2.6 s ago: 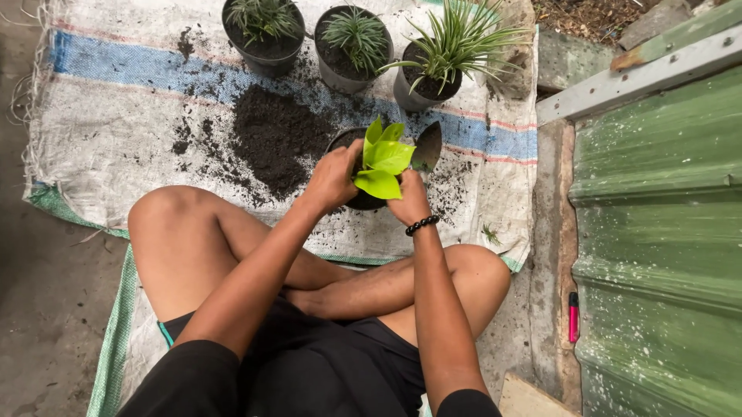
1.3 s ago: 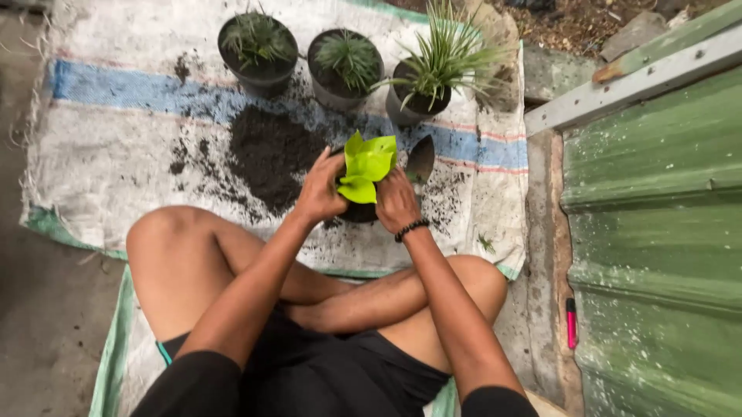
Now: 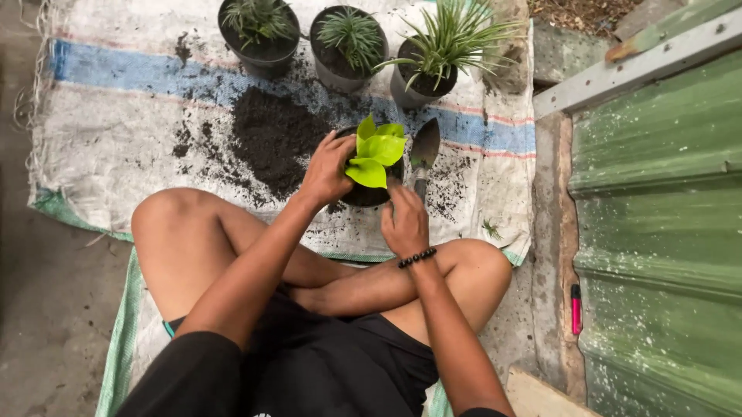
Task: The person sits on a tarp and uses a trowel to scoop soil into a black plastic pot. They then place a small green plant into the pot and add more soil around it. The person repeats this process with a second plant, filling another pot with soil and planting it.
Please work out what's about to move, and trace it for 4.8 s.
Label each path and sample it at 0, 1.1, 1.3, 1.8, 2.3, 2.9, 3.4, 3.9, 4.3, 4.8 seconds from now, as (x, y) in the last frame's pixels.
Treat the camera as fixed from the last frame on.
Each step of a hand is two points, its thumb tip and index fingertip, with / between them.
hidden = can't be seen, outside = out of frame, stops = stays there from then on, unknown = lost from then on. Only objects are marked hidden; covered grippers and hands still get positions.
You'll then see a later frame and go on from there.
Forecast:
left hand: (353, 173)/(362, 144) (358, 171)/(358, 152) (353, 176)/(360, 154) (363, 182)/(367, 146) (371, 188)/(363, 145) (372, 210)/(327, 167) (368, 209)/(338, 142) (355, 208)/(352, 145) (358, 200)/(370, 158) (354, 193)/(353, 157)
right hand: (392, 204)/(385, 190) (345, 211)/(341, 199) (345, 213)/(347, 202) (364, 195)/(371, 173) (362, 177)/(381, 161) (359, 174)/(384, 164) (357, 175)/(381, 167) (356, 174)/(383, 165) (357, 175)/(380, 167) (360, 164)/(388, 163)

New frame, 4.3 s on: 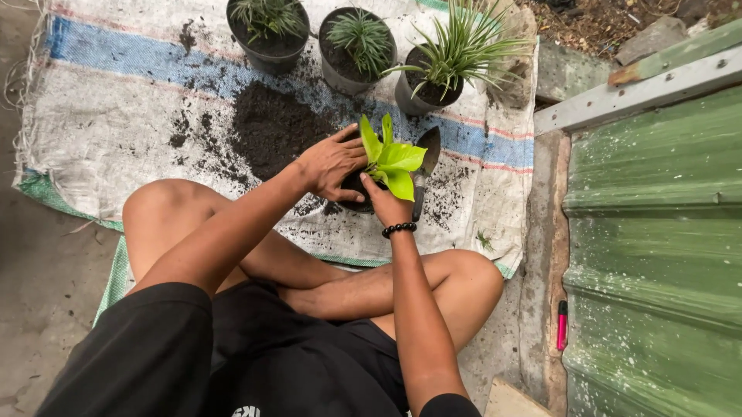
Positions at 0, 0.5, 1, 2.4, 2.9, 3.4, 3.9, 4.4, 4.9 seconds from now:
left hand: (359, 200)/(374, 159) (356, 193)/(358, 157) (351, 189)/(354, 164) (352, 200)/(357, 166) (356, 208)/(367, 183) (355, 214)/(367, 189) (354, 197)/(355, 155) (356, 192)/(366, 152) (361, 193)/(365, 152)
right hand: (361, 176)/(384, 169) (365, 165)/(392, 166) (356, 210)/(356, 188) (360, 202)/(371, 181) (367, 207)/(369, 191) (378, 218)/(369, 200) (389, 189)/(388, 169) (392, 181)/(388, 172) (382, 176)/(381, 156)

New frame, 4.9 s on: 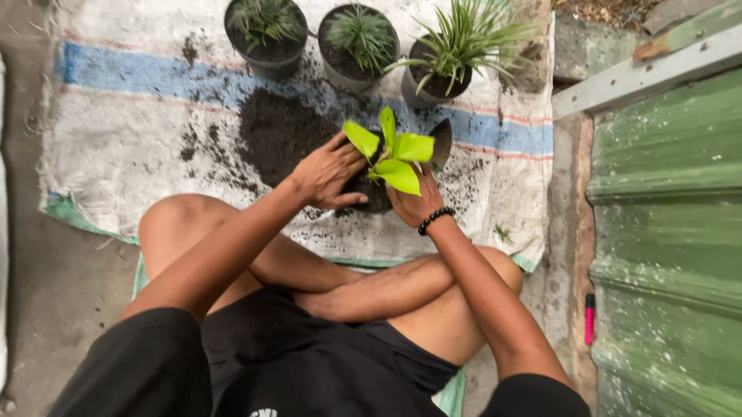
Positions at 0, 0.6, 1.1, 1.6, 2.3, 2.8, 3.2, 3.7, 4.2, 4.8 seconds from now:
large black plastic pot: (371, 173) (371, 188) (255, 109) (155, 33) (181, 23) stops
lime-green broad-leaf plant: (390, 151) (392, 169) (271, 78) outside outside stops
small dark plastic pot: (267, 36) (267, 36) (267, 36) (267, 36) (267, 36) (267, 36) (267, 36) (275, 21) (297, 127) (283, 177)
small spiky variegated plant: (264, 17) (264, 17) (264, 17) (264, 17) (264, 17) (264, 17) (264, 17) (271, 6) (299, 114) (275, 164)
left hand: (365, 200)/(368, 158) (338, 177)/(332, 181) (184, 96)/(198, 98) (131, 67)/(85, 30) (293, 126)/(285, 155) (356, 172)/(359, 134) (251, 118)/(246, 105) (250, 115)/(246, 109) (246, 121)/(257, 109) (265, 148)/(267, 144)
right hand: (386, 181)/(384, 161) (403, 197)/(396, 195) (298, 133)/(304, 122) (184, 54)/(214, 59) (381, 192)/(382, 193) (418, 123)/(389, 107) (312, 54)/(313, 60) (304, 46)/(308, 44) (344, 146)/(341, 135) (273, 174)/(294, 135)

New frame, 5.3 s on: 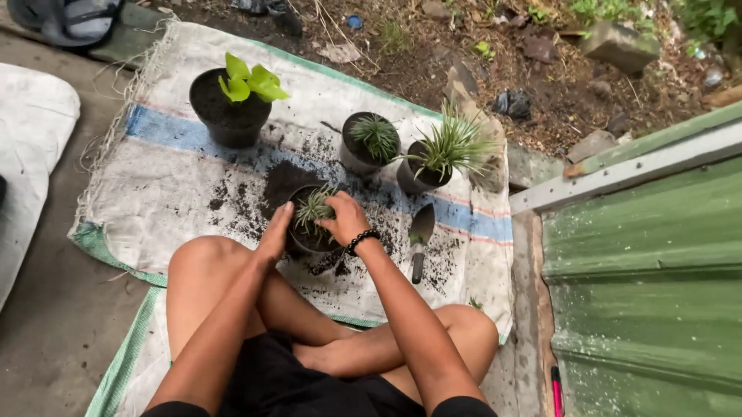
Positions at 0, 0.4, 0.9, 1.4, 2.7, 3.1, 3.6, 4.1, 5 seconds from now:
small dark plastic pot: (315, 221) (315, 222) (314, 216) (303, 201) (355, 224) (346, 225) (374, 235) (393, 229) (333, 206)
small spiky variegated plant: (315, 208) (328, 205) (377, 188) (380, 236) (437, 248) stops
left hand: (298, 201)/(294, 201) (299, 201)/(295, 199) (289, 197)/(287, 194) (272, 192)/(265, 194) (327, 200)/(324, 208) (319, 202)/(316, 211) (355, 209)/(354, 208) (352, 189)/(344, 192) (278, 197)/(274, 191)
right hand: (318, 221)/(325, 207) (333, 208)/(344, 202) (373, 194)/(388, 177) (375, 231)/(394, 240) (401, 206)/(391, 209) (379, 202)/(374, 207) (408, 223)/(377, 217) (420, 246)/(400, 232) (328, 196)/(363, 184)

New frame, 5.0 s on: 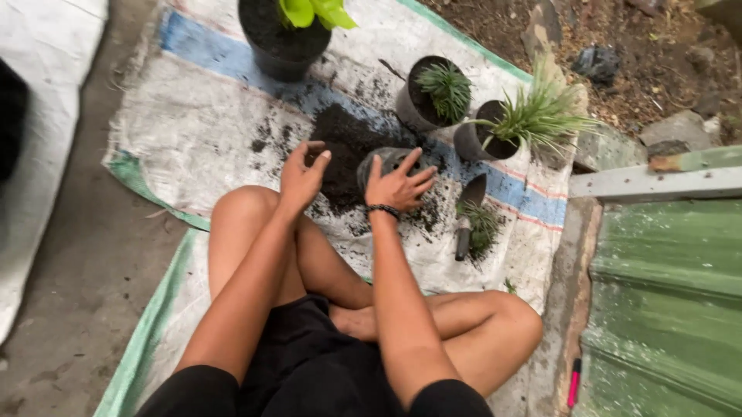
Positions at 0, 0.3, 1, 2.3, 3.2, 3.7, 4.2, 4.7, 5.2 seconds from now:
small dark plastic pot: (388, 176) (385, 177) (387, 177) (517, 198) (524, 195) (509, 193) (473, 205) (388, 192) (359, 160)
left hand: (328, 156)/(322, 147) (327, 157)/(321, 148) (331, 166)/(317, 155) (418, 181)/(415, 162) (425, 209)/(432, 166) (429, 173)/(413, 164) (455, 157)/(444, 147) (378, 189)/(367, 159) (349, 157)/(332, 143)
right hand: (377, 158)/(419, 150) (390, 159)/(442, 137) (371, 188)/(397, 143) (530, 206)/(544, 191) (542, 211)/(560, 190) (551, 214)/(529, 191) (514, 225)/(474, 205) (455, 230)/(474, 235) (461, 230)/(453, 236)

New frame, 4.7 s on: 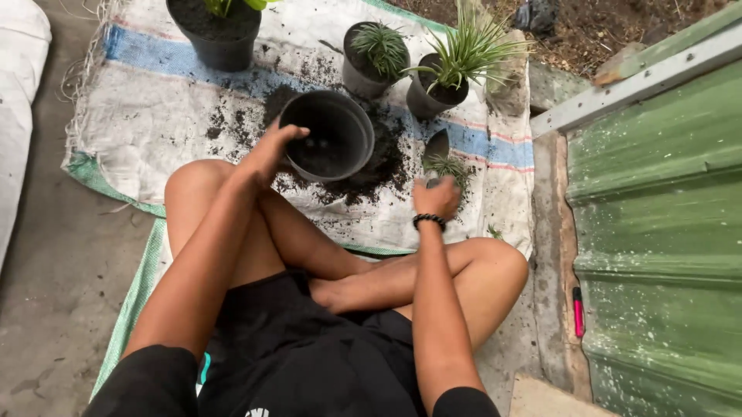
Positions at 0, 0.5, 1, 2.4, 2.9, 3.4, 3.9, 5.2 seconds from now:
small dark plastic pot: (326, 136) (295, 114) (299, 122) (296, 128) stops
garden trowel: (435, 161) (427, 155) (406, 166) (408, 142) (325, 135) (401, 182) (375, 184) (314, 116)
left hand: (309, 127)/(302, 112) (280, 108)/(268, 104) (285, 99)/(271, 106) (277, 101)/(276, 113) (261, 105)/(268, 117) (258, 107)/(260, 112) (254, 104)/(263, 113) (256, 99)/(264, 110)
right hand: (416, 178)/(438, 181) (426, 180)/(421, 189) (413, 188)/(411, 196) (424, 147)/(423, 159) (353, 169)/(365, 155) (388, 209)/(399, 211) (384, 195)/(381, 199) (343, 159)/(344, 136)

